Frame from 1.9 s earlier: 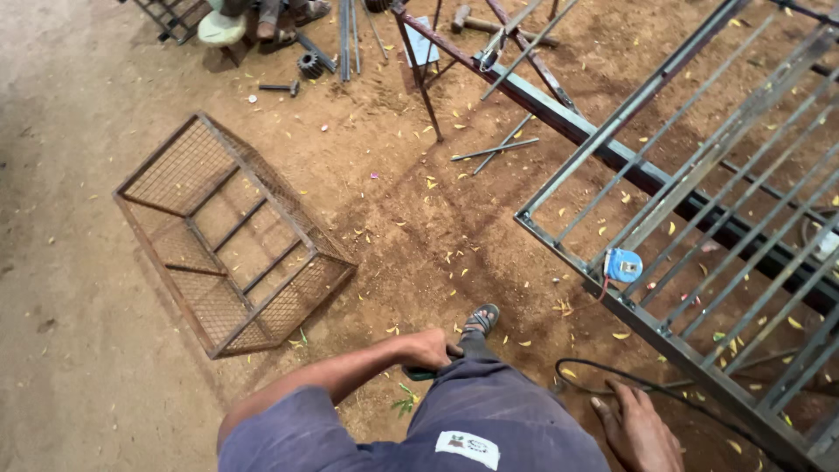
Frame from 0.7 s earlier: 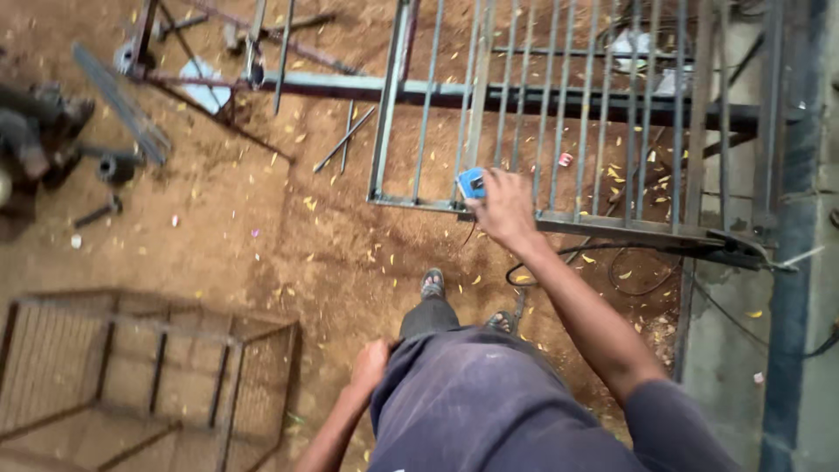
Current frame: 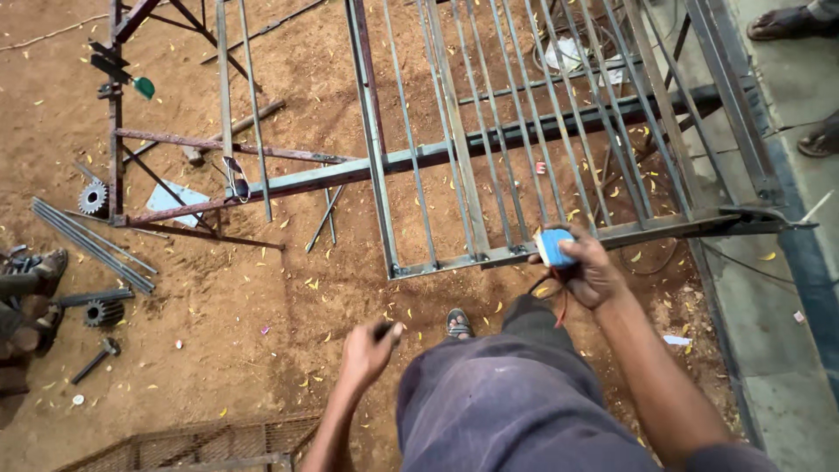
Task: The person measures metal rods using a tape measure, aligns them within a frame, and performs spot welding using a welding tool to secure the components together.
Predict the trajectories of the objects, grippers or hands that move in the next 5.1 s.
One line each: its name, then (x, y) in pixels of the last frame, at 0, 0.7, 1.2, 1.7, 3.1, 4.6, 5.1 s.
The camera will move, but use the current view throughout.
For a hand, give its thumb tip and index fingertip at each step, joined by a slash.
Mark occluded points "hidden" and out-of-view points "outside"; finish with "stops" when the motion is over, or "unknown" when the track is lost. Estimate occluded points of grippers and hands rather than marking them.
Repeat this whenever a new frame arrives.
blue tape measure: (556, 248) (574, 167) (658, 73) (629, 37) outside outside outside
small dark flat piece: (384, 332) (459, 87) (474, 63) (485, 44) (495, 49) (492, 50) (493, 55)
left hand: (399, 327)/(395, 331) (480, 67)/(481, 90) (506, 42)/(474, 48) (500, 46)/(481, 51) (505, 45)/(488, 57) stops
right hand: (562, 244)/(550, 227) (564, 173)/(562, 150) (638, 73)/(650, 64) (617, 44)/(625, 36) outside (582, 5)/(577, 1) (582, 6)/(579, 1)

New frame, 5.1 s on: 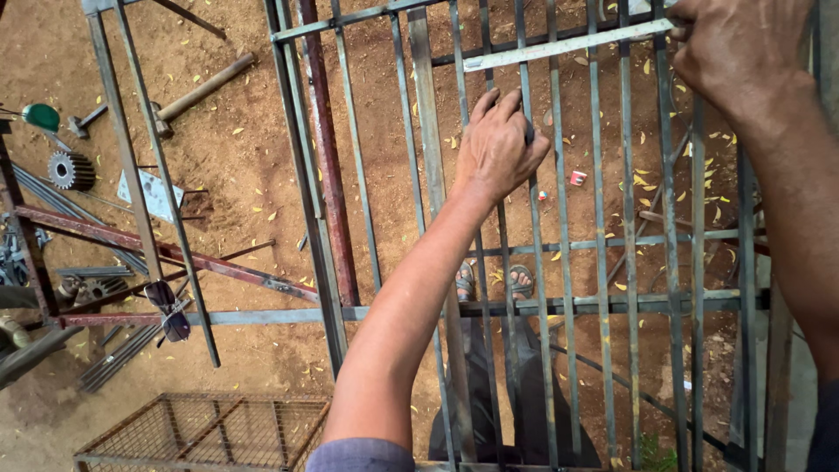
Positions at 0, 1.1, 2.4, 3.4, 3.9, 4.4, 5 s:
blue tape measure: (679, 16) (696, 27) (633, 73) stops
black welding electrode holder: hidden hidden hidden (781, 450) (783, 321) outside outside
small dark flat piece: (527, 131) (524, 131) (532, 128) (501, 107) (496, 121) (493, 109) hidden
left hand: (540, 131)/(515, 135) (539, 131)/(515, 136) (543, 133)/(525, 131) (514, 119)/(495, 116) (510, 122)/(490, 122) (508, 108)/(484, 114) (508, 102)/(485, 106)
right hand: (696, 37)/(694, 28) (694, 43)/(689, 33) (693, 194)/(714, 178) (748, 434)/(756, 422) outside (643, 72)/outside (578, 34)/outside

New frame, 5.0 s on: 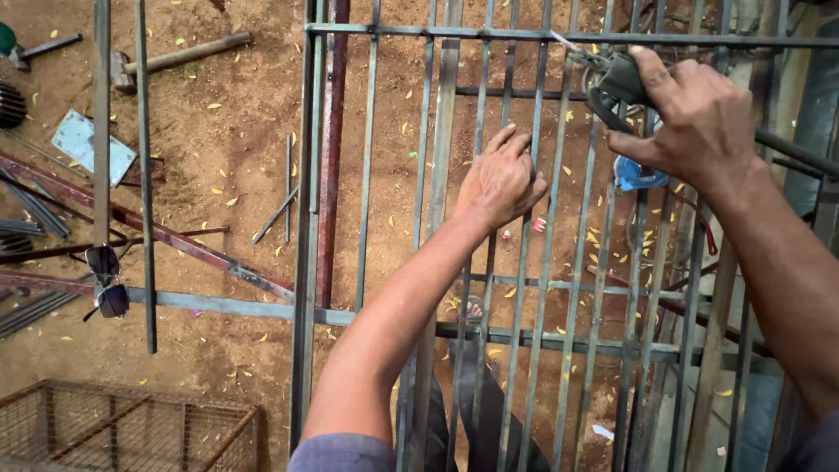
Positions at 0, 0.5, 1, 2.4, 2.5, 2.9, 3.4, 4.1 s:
black welding electrode holder: (625, 83) (614, 92) (612, 93) (635, 90) (643, 86) (749, 122) outside (799, 369)
small dark flat piece: hidden hidden hidden (527, 164) (531, 160) (528, 170) (518, 165) (510, 158)
left hand: (541, 177)/(518, 172) (542, 179)/(517, 176) (547, 188)/(527, 185) (540, 177)/(530, 167) (540, 175)/(528, 165) (546, 172)/(520, 172) (527, 182)/(510, 172) (522, 167)/(505, 160)
right hand: (611, 139)/(641, 59) (606, 149)/(632, 65) (603, 142)/(627, 65) (618, 136)/(653, 60) (621, 134)/(658, 57) (726, 166)/(780, 91) outside (749, 347)/(805, 361)

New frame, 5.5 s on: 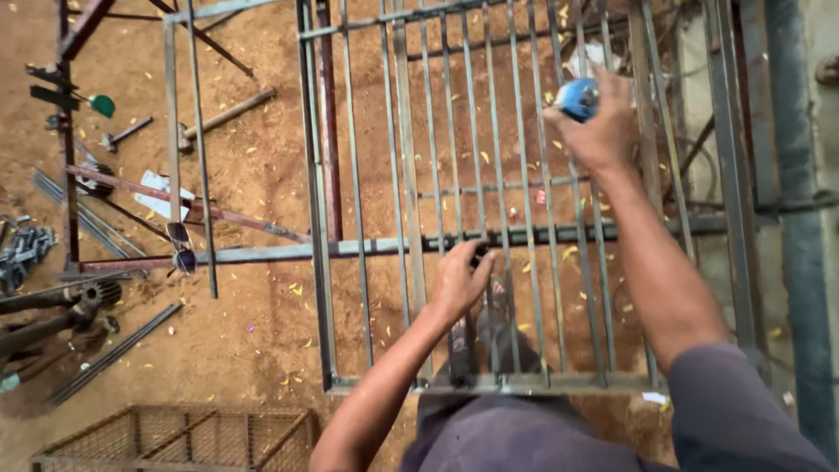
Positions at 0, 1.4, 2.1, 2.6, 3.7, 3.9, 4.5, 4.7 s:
blue tape measure: (577, 100) (692, 404) (676, 412) (662, 426) (668, 421) (675, 446) outside outside
small dark flat piece: (480, 253) (537, 221) (535, 222) (536, 215) (536, 209) (537, 204) (539, 222) (538, 211)
left hand: (493, 256)/(487, 244) (556, 238)/(531, 212) (549, 218)/(540, 182) (554, 202)/(538, 178) (552, 212)/(541, 206) (556, 212)/(544, 195) (556, 219)/(548, 202) (555, 216)/(543, 202)
right hand: (546, 117)/(587, 75) (684, 397)/(681, 381) (661, 407)/(664, 394) (642, 423)/(653, 410) (672, 421)/(665, 389) (695, 463)/(667, 408) outside outside

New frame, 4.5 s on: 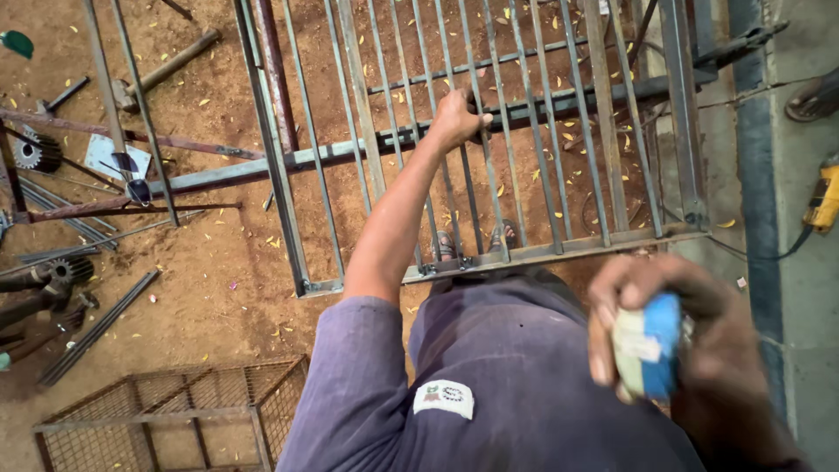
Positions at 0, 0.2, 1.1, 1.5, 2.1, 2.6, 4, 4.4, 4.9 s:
blue tape measure: (648, 345) (709, 435) (646, 336) (674, 270) (645, 224) (637, 220) (634, 213) (633, 222) (635, 227)
small dark flat piece: (475, 126) (473, 115) (478, 128) (479, 131) (482, 133) (480, 134) (478, 133) (482, 136) (484, 142)
left hand: (489, 119)/(480, 105) (488, 117)/(476, 106) (493, 114)/(485, 95) (495, 115)/(488, 110) (495, 112)/(484, 125) (492, 113)/(483, 124) (490, 114)/(482, 122) (493, 119)/(481, 112) (497, 133)/(481, 115)
right hand: (658, 327)/(628, 300) (735, 448)/(688, 424) (636, 362)/(609, 342) (649, 275)/(658, 260) (621, 233)/(620, 228) (619, 231)/(616, 227) (623, 227)/(615, 222) (627, 229)/(616, 225) (633, 247)/(618, 228)

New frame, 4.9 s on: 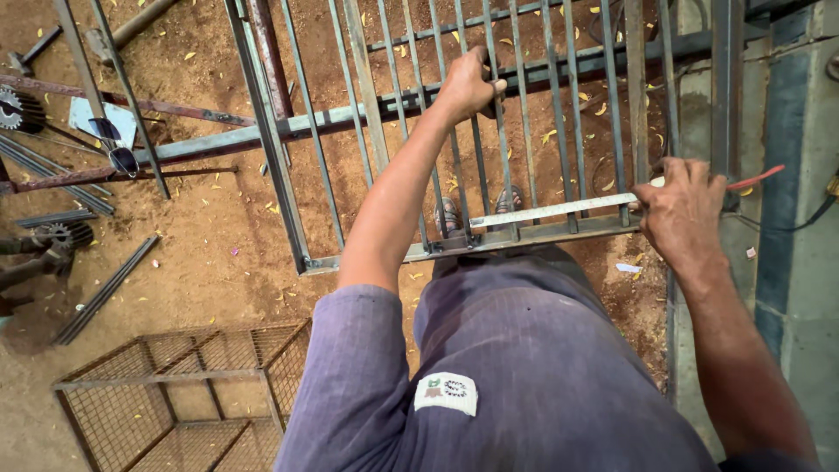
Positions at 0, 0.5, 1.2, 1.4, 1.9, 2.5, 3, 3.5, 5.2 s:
blue tape measure: (654, 189) (652, 186) (652, 185) (654, 192) (652, 204) (653, 194) (655, 209) stops
black welding electrode holder: (779, 8) (779, 8) (779, 8) (779, 8) (779, 8) (779, 8) (779, 8) (769, 17) outside
small dark flat piece: (489, 97) (487, 95) (487, 96) (486, 98) (486, 100) (485, 99) (482, 104) stops
left hand: (504, 86)/(486, 64) (502, 77)/(491, 64) (501, 72)/(494, 76) (501, 75)/(492, 81) (499, 78)/(489, 64) (498, 80)/(488, 63) (495, 87)/(480, 65) (489, 99)/(478, 85) (493, 98)/(473, 79)
right hand: (651, 213)/(635, 193) (640, 208)/(635, 196) (643, 205)/(634, 196) (634, 207)/(634, 190) (645, 200)/(656, 181) (641, 194)/(651, 172) (746, 111)/(800, 85) (726, 32)/(743, 18) outside

